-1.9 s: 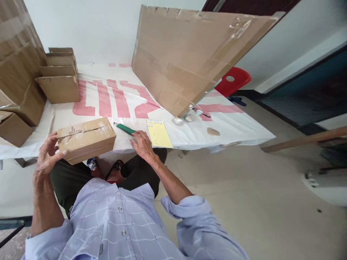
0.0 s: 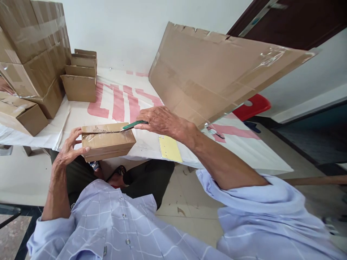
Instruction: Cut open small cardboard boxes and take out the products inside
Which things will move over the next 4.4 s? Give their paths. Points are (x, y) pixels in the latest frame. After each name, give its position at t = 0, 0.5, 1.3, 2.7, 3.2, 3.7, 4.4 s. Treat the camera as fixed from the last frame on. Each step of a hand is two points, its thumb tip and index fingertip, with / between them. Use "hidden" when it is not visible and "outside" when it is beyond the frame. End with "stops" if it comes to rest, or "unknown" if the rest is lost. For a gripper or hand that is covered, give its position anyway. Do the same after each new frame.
green utility knife: (134, 124) (140, 124) hidden (146, 138) stops
left hand: (89, 148)/(88, 134) (90, 147)/(89, 132) (94, 150)/(87, 123) (92, 150)/(86, 124) (82, 152)/(85, 128) (98, 145)/(92, 128) (100, 150)/(92, 125)
right hand: (131, 129)/(138, 126) (139, 125)/(144, 125) (134, 127)/(130, 124) (131, 149)/(126, 152) (129, 148)/(129, 155) (115, 141)/(118, 146) (122, 143)/(122, 139)

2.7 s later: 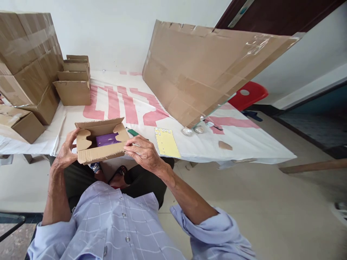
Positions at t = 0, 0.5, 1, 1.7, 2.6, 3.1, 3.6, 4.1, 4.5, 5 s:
small cardboard box: (103, 143) (101, 147) (99, 147) (104, 145) (100, 145) (101, 145) (101, 143) (102, 140) (98, 129) (94, 136)
purple tissue pack: (107, 139) (107, 139) (107, 139) (106, 143) (105, 144) (106, 144) (105, 142) (112, 129) (121, 113) (99, 117)
left hand: (88, 153)/(81, 128) (78, 156)/(80, 133) (93, 148)/(87, 131) (95, 152)/(86, 129) (94, 152)/(86, 129) (85, 155)/(84, 131) (93, 158)/(83, 129) (93, 152)/(87, 125) (87, 136)/(80, 112) (99, 129)/(92, 111)
right hand: (125, 149)/(120, 153) (123, 149)/(124, 155) (110, 142)/(114, 148) (118, 144)/(118, 140) (113, 140)/(113, 142) (119, 137)/(117, 141) (115, 135)/(114, 138) (120, 116)/(117, 120) (133, 99)/(133, 102) (122, 103)/(111, 115)

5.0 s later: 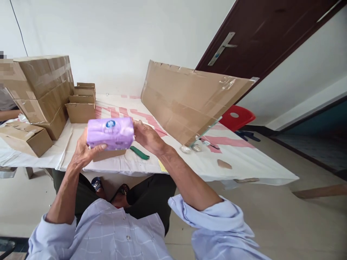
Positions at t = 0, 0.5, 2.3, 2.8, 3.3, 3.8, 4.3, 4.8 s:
small cardboard box: (108, 152) (108, 152) (108, 152) (110, 140) (107, 142) (118, 154) (121, 160) (122, 158)
purple tissue pack: (111, 134) (112, 112) (103, 97) (77, 115) (82, 127) (81, 130) stops
left hand: (109, 144)/(102, 129) (104, 107)/(105, 113) (93, 98)/(96, 94) (74, 119)/(69, 114) (83, 130)/(78, 125) (93, 165)/(91, 142) (98, 172)/(97, 149) (103, 168)/(97, 147)
right hand: (128, 123)/(118, 132) (124, 103)/(114, 110) (115, 105)/(117, 92) (124, 135)/(131, 134) (126, 138)/(134, 139) (136, 144)/(137, 145) (140, 148)/(139, 147) (142, 148)/(142, 148)

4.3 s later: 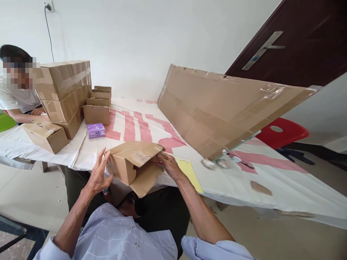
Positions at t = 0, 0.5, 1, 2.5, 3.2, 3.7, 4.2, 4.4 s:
small cardboard box: (134, 165) (136, 163) (133, 160) (97, 135) (99, 129) (112, 113) (127, 100) (131, 99)
green utility knife: (156, 160) (156, 160) (156, 160) (156, 160) (150, 157) (151, 152) (152, 149) (153, 149)
left hand: (109, 174)/(110, 151) (114, 170)/(110, 149) (119, 170)/(107, 145) (98, 151)/(94, 153) (98, 140)/(96, 146) (98, 131)/(94, 137) (103, 119)/(99, 124) (103, 117)/(100, 122)
right hand: (155, 155)/(154, 154) (157, 155)/(156, 154) (155, 153)/(154, 152) (122, 147)/(122, 143) (152, 162)/(151, 158) (151, 161)/(149, 156) (153, 160)/(151, 155) (153, 159)/(152, 155)

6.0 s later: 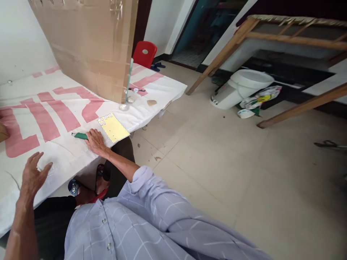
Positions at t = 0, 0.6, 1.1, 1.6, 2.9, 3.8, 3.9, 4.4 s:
green utility knife: (80, 136) (84, 141) (87, 146) (88, 146) (87, 145) (88, 144) (88, 144) hidden
small cardboard box: outside outside outside outside outside (47, 185) (47, 185) (51, 183)
left hand: (51, 164)/(46, 153) (60, 186)/(57, 179) (39, 211)/(35, 206) outside outside (28, 219)/(8, 207) (28, 219)/(11, 208) (40, 219)/(13, 208)
right hand: (86, 140)/(86, 137) (91, 144)/(90, 141) (93, 146)/(94, 141) (93, 147)/(95, 141) (93, 147)/(93, 141) (93, 146)/(93, 141) (93, 146)/(93, 141) (64, 156)/(65, 148)

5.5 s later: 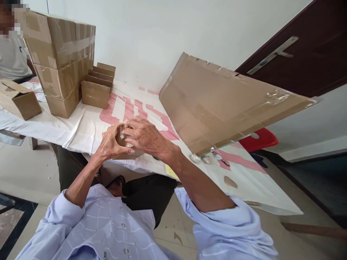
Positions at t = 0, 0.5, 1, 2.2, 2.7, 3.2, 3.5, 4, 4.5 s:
small cardboard box: (128, 141) (126, 140) (124, 137) (118, 136) (115, 136) (105, 134) (116, 141) (121, 144) (120, 146)
left hand: (134, 152)/(126, 127) (132, 146)/(123, 124) (114, 144)/(108, 119) (105, 149)/(100, 122) (105, 146)/(96, 120) (85, 132)/(86, 120) (99, 143)/(95, 123) (102, 151)/(101, 133) (103, 154)/(105, 135)
right hand: (126, 136)/(120, 137) (117, 131)/(114, 133) (168, 134)/(163, 136) (175, 147)/(171, 150) (173, 150)/(170, 152) (172, 152)/(168, 152) (172, 152)/(169, 148) (146, 143)/(140, 142) (145, 145)/(140, 143)

